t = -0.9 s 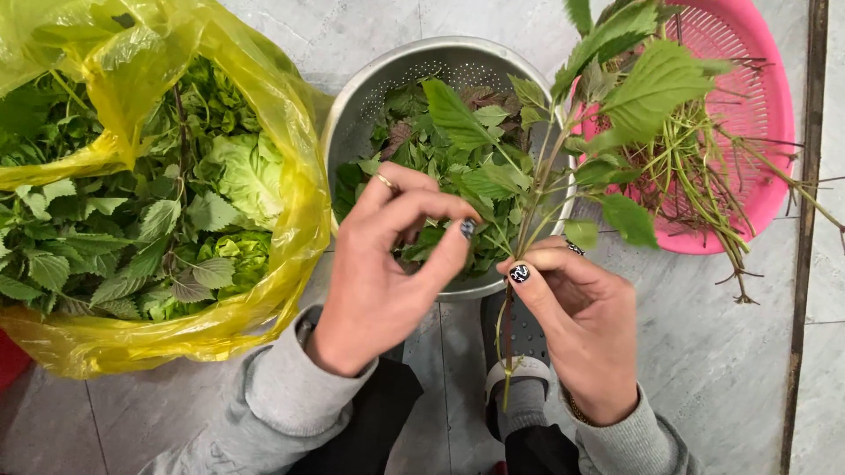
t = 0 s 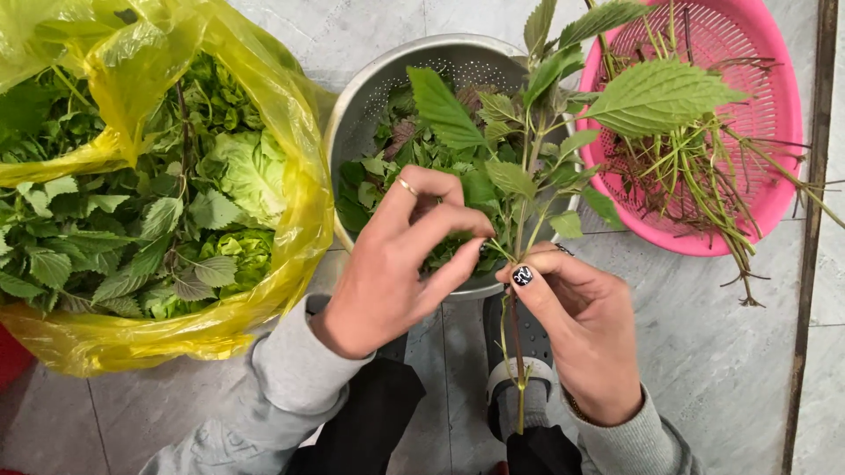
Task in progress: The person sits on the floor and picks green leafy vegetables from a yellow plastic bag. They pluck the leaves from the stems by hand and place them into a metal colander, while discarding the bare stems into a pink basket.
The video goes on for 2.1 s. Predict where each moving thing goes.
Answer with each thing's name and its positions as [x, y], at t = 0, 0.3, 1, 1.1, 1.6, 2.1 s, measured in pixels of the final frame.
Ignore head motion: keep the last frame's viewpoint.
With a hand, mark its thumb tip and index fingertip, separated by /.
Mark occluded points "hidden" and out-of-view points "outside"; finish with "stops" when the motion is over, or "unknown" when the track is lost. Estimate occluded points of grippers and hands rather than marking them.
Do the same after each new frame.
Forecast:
left hand: [479, 237]/[484, 225] [460, 226]/[469, 211] [510, 249]/[496, 215] [502, 243]/[497, 218] [488, 269]/[476, 246] [482, 278]/[494, 267]
right hand: [515, 272]/[503, 278] [515, 273]/[506, 280] [498, 289]/[496, 276] [500, 284]/[505, 275] [505, 282]/[505, 265] [520, 273]/[538, 270]

